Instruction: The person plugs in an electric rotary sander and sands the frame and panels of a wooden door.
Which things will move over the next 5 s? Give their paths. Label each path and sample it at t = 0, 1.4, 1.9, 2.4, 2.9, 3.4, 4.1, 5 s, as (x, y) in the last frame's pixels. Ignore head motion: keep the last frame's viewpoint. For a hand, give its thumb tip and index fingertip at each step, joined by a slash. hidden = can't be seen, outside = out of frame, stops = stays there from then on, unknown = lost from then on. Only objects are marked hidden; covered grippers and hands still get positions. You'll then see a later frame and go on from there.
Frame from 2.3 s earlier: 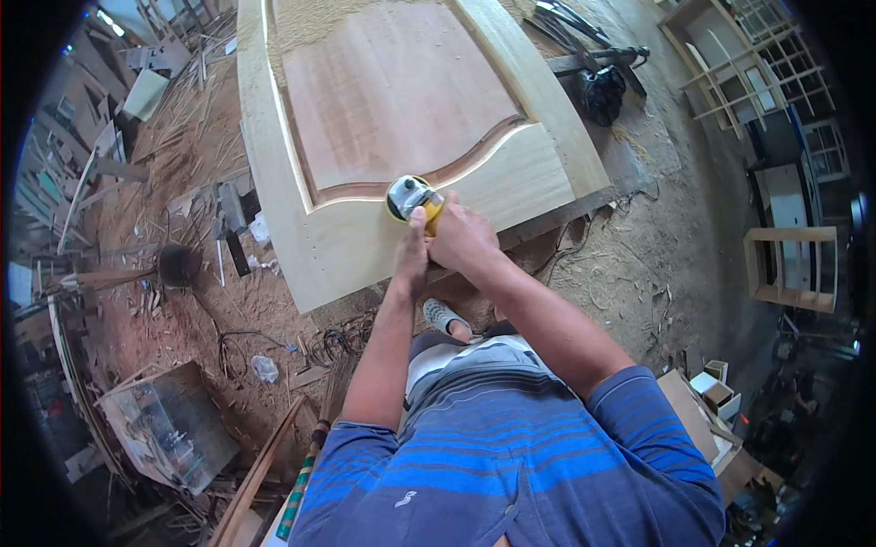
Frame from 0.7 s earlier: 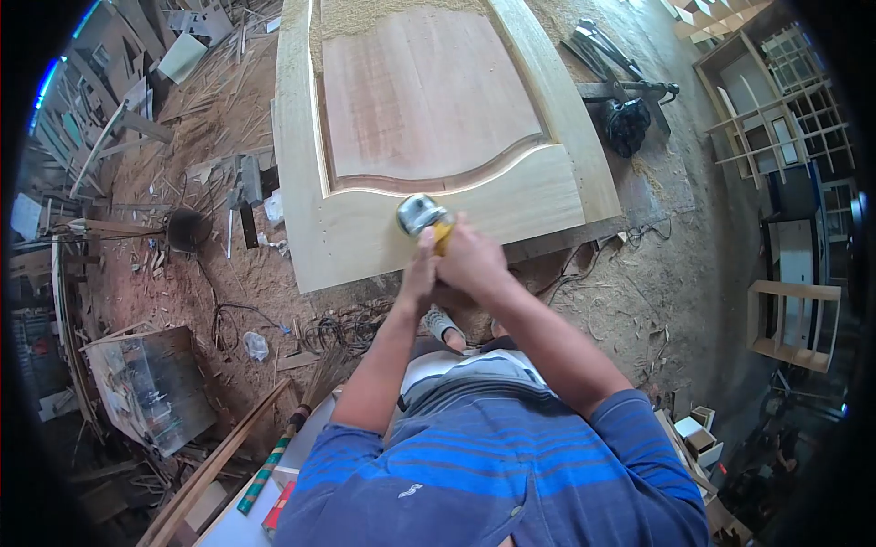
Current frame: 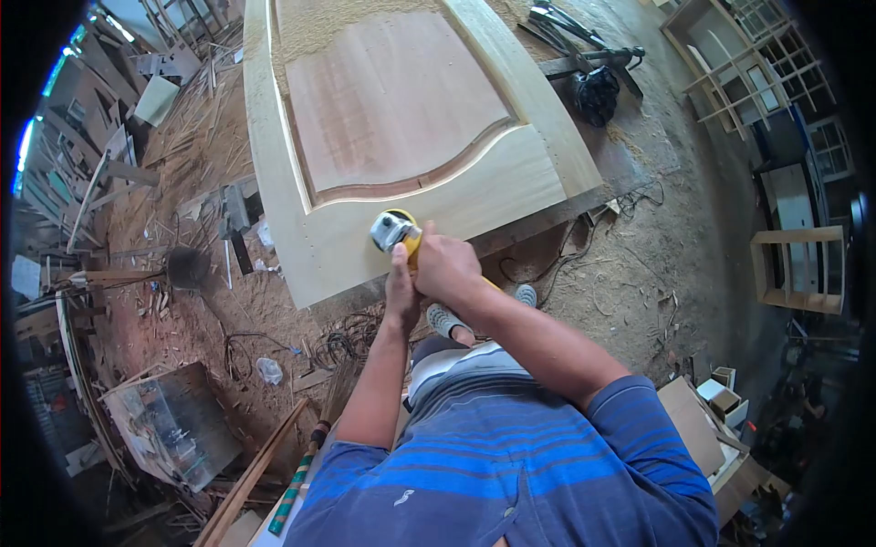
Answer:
yellow electric rotary sander: (408, 242) (541, 171) (582, 151) (453, 223) (349, 281) (496, 234) (606, 191) (604, 163)
left hand: (394, 247)/(425, 242) (439, 224)/(389, 211) (383, 255)/(331, 255) (363, 304)/(336, 305) (336, 324)/(312, 324) (393, 255)/(362, 243) unknown
right hand: (414, 261)/(433, 240) (542, 195)/(561, 172) (579, 164)/(597, 151) (461, 248)/(475, 217) (364, 306)/(368, 270) (502, 258)/(518, 231) (606, 208)/(622, 192) (604, 181)/(619, 165)

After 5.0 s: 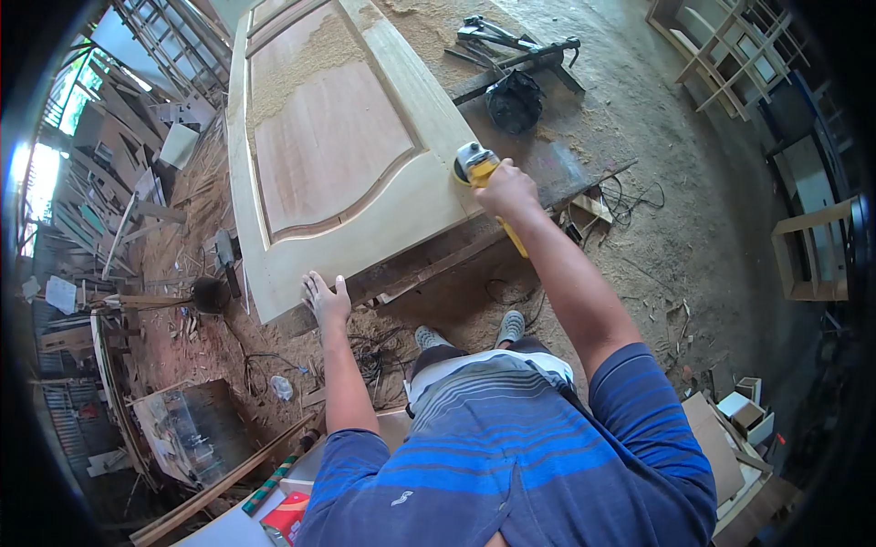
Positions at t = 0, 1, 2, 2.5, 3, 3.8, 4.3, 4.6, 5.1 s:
yellow electric rotary sander: (485, 174) (283, 277) (450, 133) (467, 144) (469, 247) (520, 170) (466, 100) (440, 72) (455, 87)
left hand: (339, 278)/(308, 271) (267, 299)/(247, 298) (415, 217)/(369, 219) (463, 222)/(448, 225) (549, 292)/(518, 273) (506, 239)/(495, 239) (519, 164)/(507, 165) (523, 101)/(496, 102) (533, 107)/(538, 113)
right hand: (483, 192)/(508, 171) (290, 296)/(298, 270) (455, 148)/(471, 129) (474, 160)/(483, 140) (482, 270)/(480, 236) (537, 186)/(529, 157) (481, 109)/(473, 91) (451, 79)/(449, 70) (470, 93)/(464, 82)

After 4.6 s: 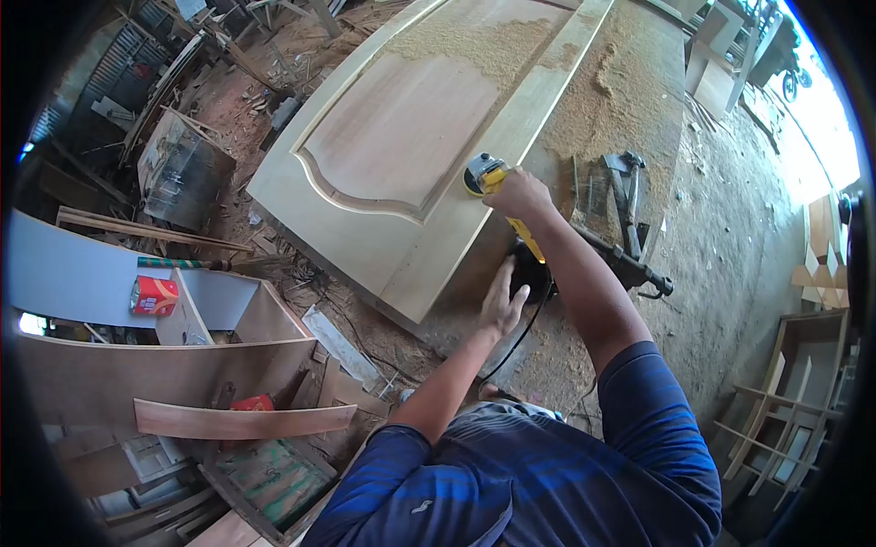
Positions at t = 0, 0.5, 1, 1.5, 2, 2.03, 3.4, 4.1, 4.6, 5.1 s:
yellow electric rotary sander: (494, 183) (480, 212) (424, 306) (515, 187) (544, 117) (544, 116) (430, 240) (529, 99) (516, 110) (426, 252)
left hand: (526, 285)/(510, 257) (526, 299)/(527, 306) (379, 319)/(366, 313) (435, 277)/(395, 260) (437, 273)/(396, 256) (437, 273)/(396, 256) (412, 322)/(378, 300) (454, 250)/(414, 227) (452, 254)/(413, 228) (481, 334)/(455, 305)
right hand: (488, 202)/(511, 189) (479, 233)/(501, 215) (435, 326)/(449, 300) (515, 207)/(535, 191) (536, 129)/(551, 127) (535, 128)/(550, 125) (432, 262)/(454, 236) (522, 107)/(536, 104) (507, 126)/(523, 121) (425, 277)/(444, 258)

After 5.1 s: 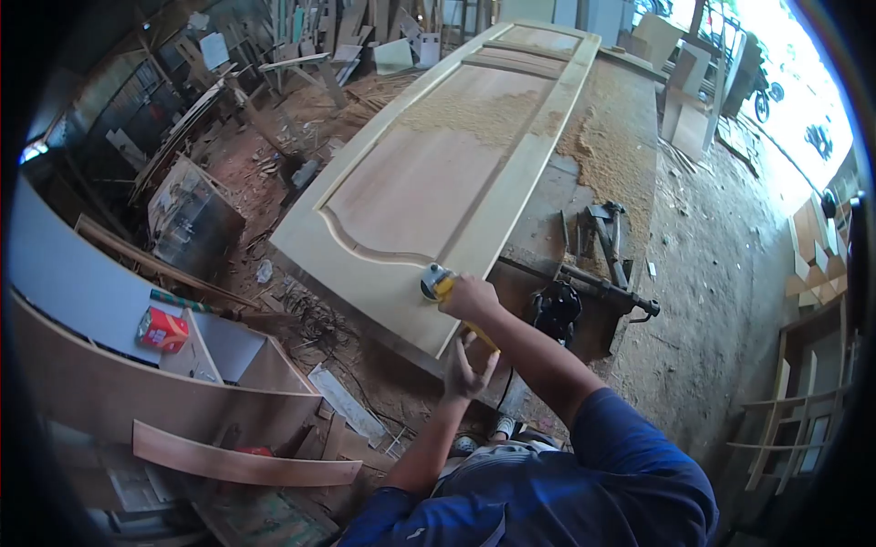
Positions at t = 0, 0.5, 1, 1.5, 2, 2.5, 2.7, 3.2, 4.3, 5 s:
yellow electric rotary sander: (445, 289) (433, 343) (426, 382) (372, 437) (313, 501) (328, 515) (280, 485) (206, 427) (247, 512) (359, 512)
left hand: (493, 357)/(469, 334) (464, 413)/(431, 383) (448, 460)/(420, 421) (364, 448)/(395, 423) (323, 512)/(327, 480) (335, 530)/(343, 500) (280, 499)/(290, 470) (212, 440)/(219, 417) (251, 523)/(254, 495) (360, 532)/(383, 501)
right hand: (444, 308)/(459, 294) (416, 345)/(445, 336) (409, 377)/(440, 367) (375, 464)/(399, 429) (500, 494)/(505, 491) (362, 522)/(370, 514) (371, 510)/(384, 505) (457, 495)/(471, 496) (603, 491)/(604, 491) unknown

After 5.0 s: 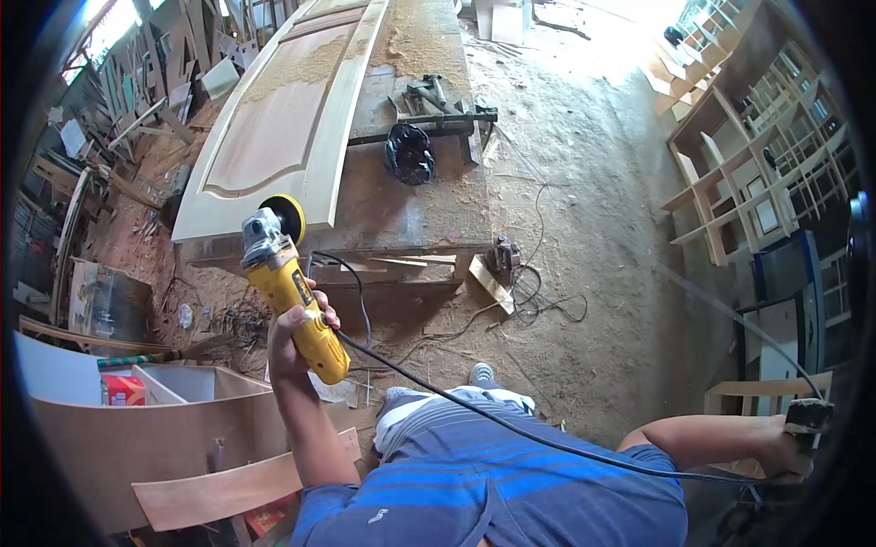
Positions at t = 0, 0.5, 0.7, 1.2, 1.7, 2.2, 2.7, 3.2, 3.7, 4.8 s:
yellow electric rotary sander: (289, 294) (208, 330) (174, 345) (128, 305) (91, 265) (109, 192) (121, 156) (130, 106) (156, 82) (161, 88)
beige extension socket with black cable: (808, 417) (447, 363) (310, 334) (137, 303) (91, 221) (152, 169) (194, 188) (187, 169) (188, 109) (103, 188)
left hand: (296, 312)/(310, 282) (215, 343)/(225, 323) (180, 352)/(187, 337) (133, 307)/(138, 300) (93, 264)/(98, 263) (107, 197)/(116, 192) (117, 163)/(125, 159) (126, 113)/(136, 107) (153, 86)/(160, 83) (155, 90)/(158, 96)
right hand: (816, 388)/(814, 390) (465, 312)/(480, 329) (313, 310)/(331, 315) (134, 296)/(148, 300) (89, 218)/(94, 222) (153, 158)/(153, 168) (188, 204)/(197, 184) (201, 144)/(206, 143) (197, 101)/(199, 100) (93, 183)/(91, 185)

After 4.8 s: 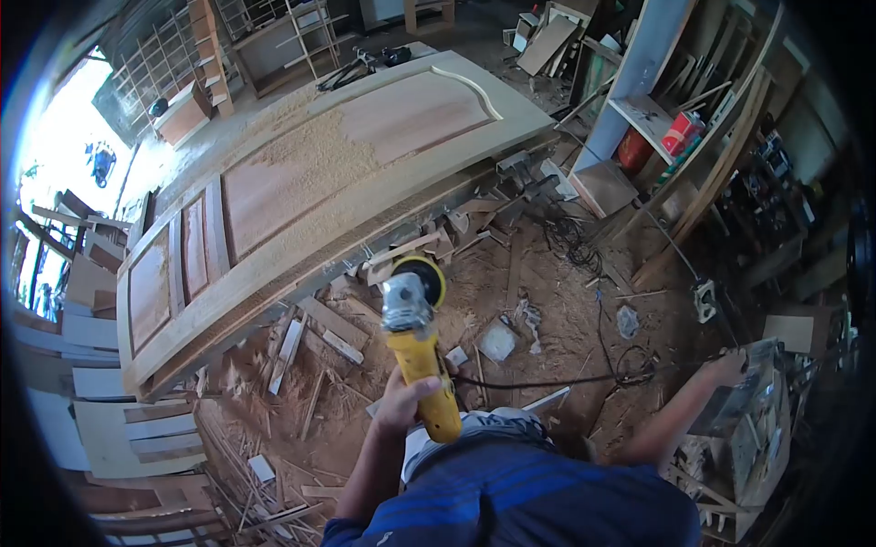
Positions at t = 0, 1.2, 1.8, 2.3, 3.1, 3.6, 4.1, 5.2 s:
yellow electric rotary sander: (418, 354) (324, 363) (194, 369) (139, 362) (131, 355) (121, 371) (118, 376) (124, 382)
left hand: (435, 382)/(444, 359) (346, 378)/(336, 356) (214, 393)/(198, 375) (165, 400)/(143, 387) (124, 360)/(136, 359) (117, 369)/(127, 375) (114, 374)/(121, 378) (119, 378)/(126, 382)
right hand: (741, 344)/(744, 345) (452, 344)/(451, 345) (188, 389)/(195, 381) (131, 365)/(136, 361) (129, 363)/(137, 354) (118, 378)/(124, 368) (117, 384)/(122, 374) (125, 390)/(129, 380)

